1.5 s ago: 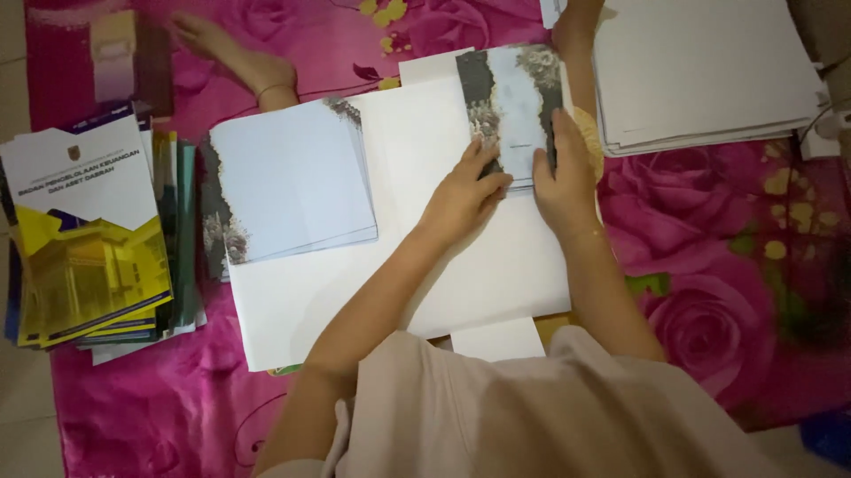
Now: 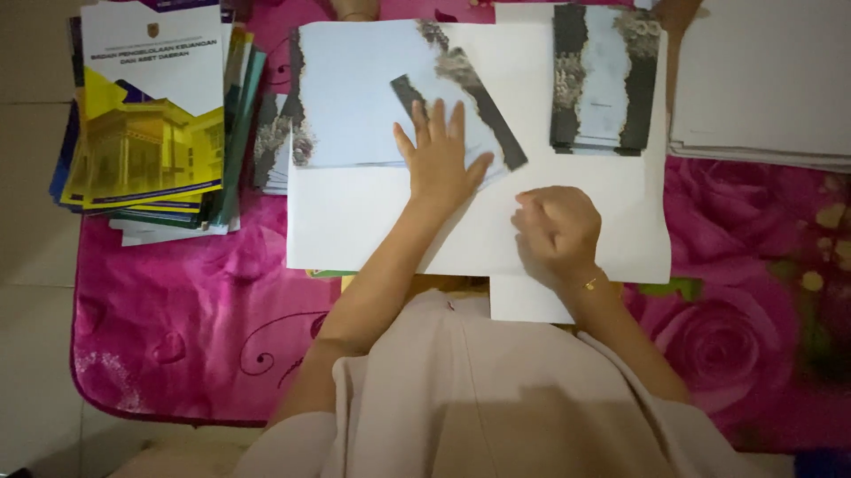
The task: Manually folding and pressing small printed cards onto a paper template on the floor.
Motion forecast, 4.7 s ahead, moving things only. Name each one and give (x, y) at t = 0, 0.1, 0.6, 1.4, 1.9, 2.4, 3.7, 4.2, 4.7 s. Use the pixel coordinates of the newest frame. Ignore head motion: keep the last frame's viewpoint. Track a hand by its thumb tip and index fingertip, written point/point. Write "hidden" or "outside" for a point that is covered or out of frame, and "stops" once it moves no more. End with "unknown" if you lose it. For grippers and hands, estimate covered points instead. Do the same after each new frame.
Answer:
pale blue card with dark floral borders: (459, 122) (476, 144) (496, 188) stops
left hand: (488, 159)/(458, 105) (494, 185)/(476, 134) (495, 223)/(478, 172) stops
right hand: (527, 191)/(527, 237) (541, 194)/(526, 217) (506, 189)/(512, 156) (502, 221)/(505, 184) (505, 186)/(510, 151) (504, 165)/(509, 131) (505, 242)/(511, 205) (501, 221)/(508, 186) (502, 194)/(510, 156)

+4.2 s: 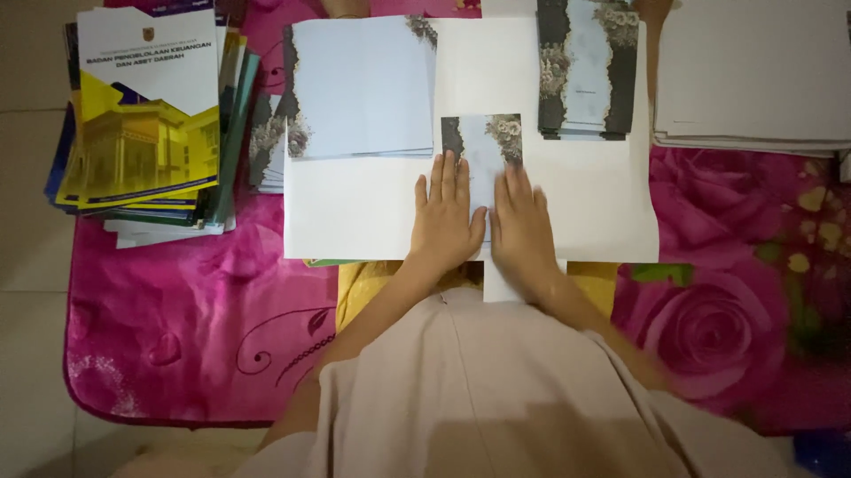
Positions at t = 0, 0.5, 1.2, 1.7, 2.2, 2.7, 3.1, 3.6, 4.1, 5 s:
left hand: (483, 208)/(462, 162) (483, 209)/(463, 162) (482, 208)/(463, 162) (483, 208)/(463, 162) (485, 208)/(465, 163) (484, 208)/(465, 164) (489, 213)/(473, 170) (496, 159)/(472, 119) (493, 187)/(475, 144) (490, 227)/(475, 182)
right hand: (491, 207)/(497, 174) (492, 182)/(498, 145) (494, 225)/(498, 190) (492, 212)/(497, 179) (500, 190)/(501, 154) (494, 168)/(496, 133) (495, 166)/(499, 131) (504, 212)/(506, 178) stops

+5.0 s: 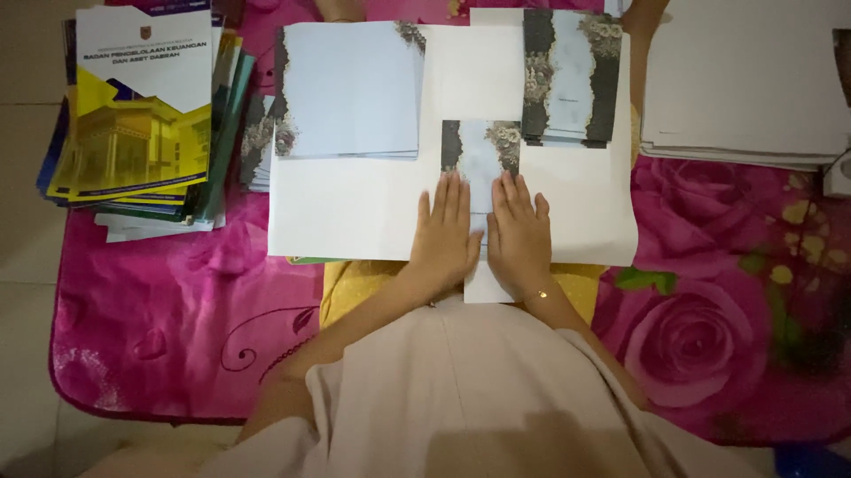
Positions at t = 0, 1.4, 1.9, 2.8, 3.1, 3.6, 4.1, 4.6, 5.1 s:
left hand: (479, 228)/(465, 185) (486, 166)/(467, 125) (483, 169)/(465, 129) (485, 240)/(474, 197) (484, 158)/(468, 119) (483, 159)/(468, 121) (487, 185)/(471, 143) (481, 211)/(469, 168) (484, 234)/(474, 192)

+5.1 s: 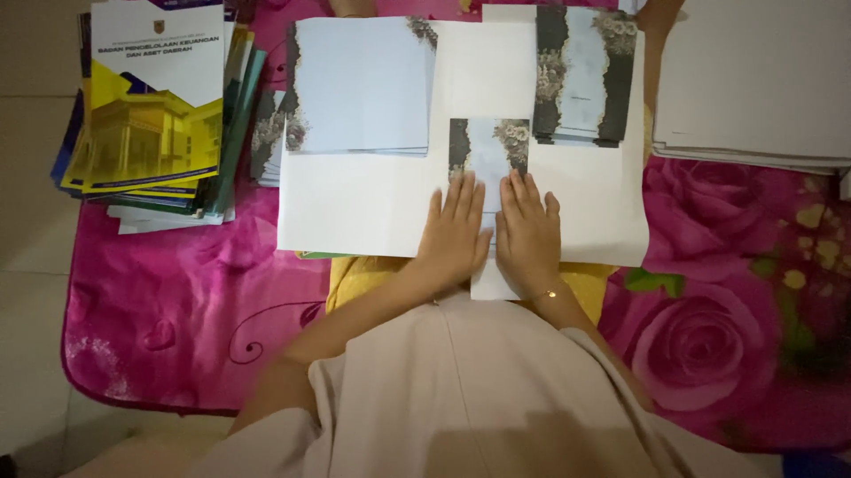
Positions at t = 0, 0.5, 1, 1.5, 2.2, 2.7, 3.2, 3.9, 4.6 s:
pale blue card with dark floral borders: (488, 183) (486, 183) (487, 184) (489, 183) (508, 170) (580, 73) (578, 63) stops
pale blue card with dark floral borders: (359, 84) (359, 84) (359, 84) (359, 84) (359, 84) (359, 84) (349, 83) (343, 74) (474, 169)
left hand: (489, 229)/(481, 186) (487, 245)/(477, 198) (490, 230)/(480, 186) (493, 209)/(480, 160) (481, 231)/(504, 215) (553, 144)/(573, 125) (414, 79)/(388, 37) (306, 93)/(285, 72) (482, 182)/(463, 143)
right hand: (499, 212)/(502, 178) (499, 212)/(501, 178) (498, 212)/(502, 179) (500, 211)/(503, 179) (538, 215)/(559, 175) (607, 104)/(631, 53) (575, 92)/(612, 39) (403, 147)/(396, 136) (495, 213)/(491, 187)

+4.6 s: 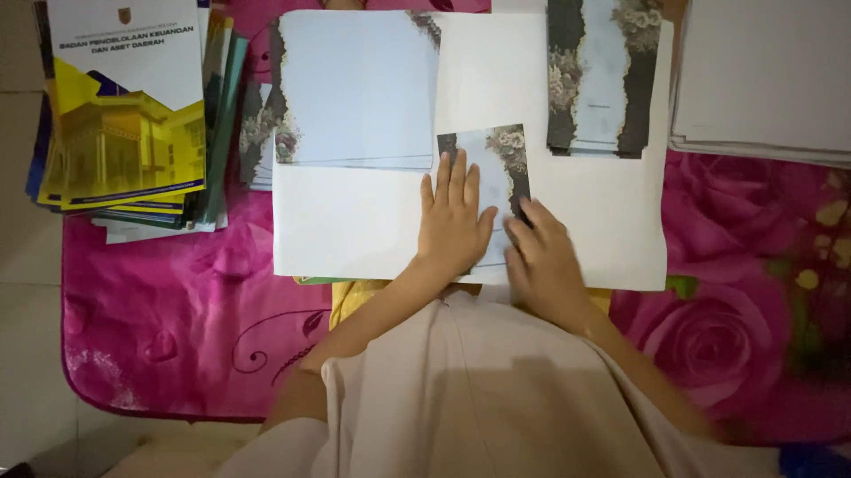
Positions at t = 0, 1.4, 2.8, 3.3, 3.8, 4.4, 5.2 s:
left hand: (494, 210)/(474, 167) (486, 205)/(477, 167) (489, 210)/(480, 167) (483, 203)/(480, 162) stops
right hand: (509, 246)/(505, 219) (498, 178)/(502, 138) (505, 235)/(508, 195) (501, 224)/(505, 186) (497, 235)/(498, 198) (496, 250)/(499, 212) (493, 173)/(497, 139)

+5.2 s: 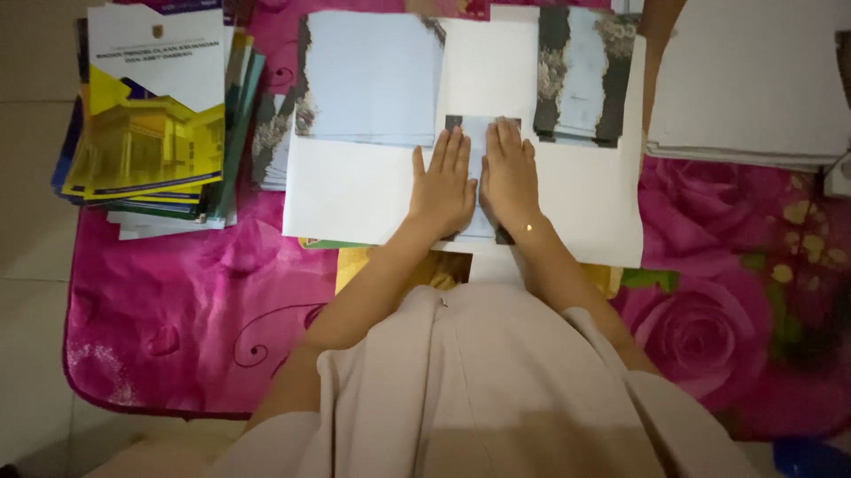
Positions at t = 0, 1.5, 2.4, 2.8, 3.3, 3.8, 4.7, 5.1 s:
left hand: (472, 179)/(465, 140) (480, 224)/(470, 182) (483, 161)/(466, 119) (482, 162)/(470, 122) (480, 190)/(468, 150) (481, 213)/(470, 171) (483, 166)/(466, 123) (479, 163)/(466, 121)
right hand: (487, 155)/(490, 124) (489, 211)/(490, 177) stops

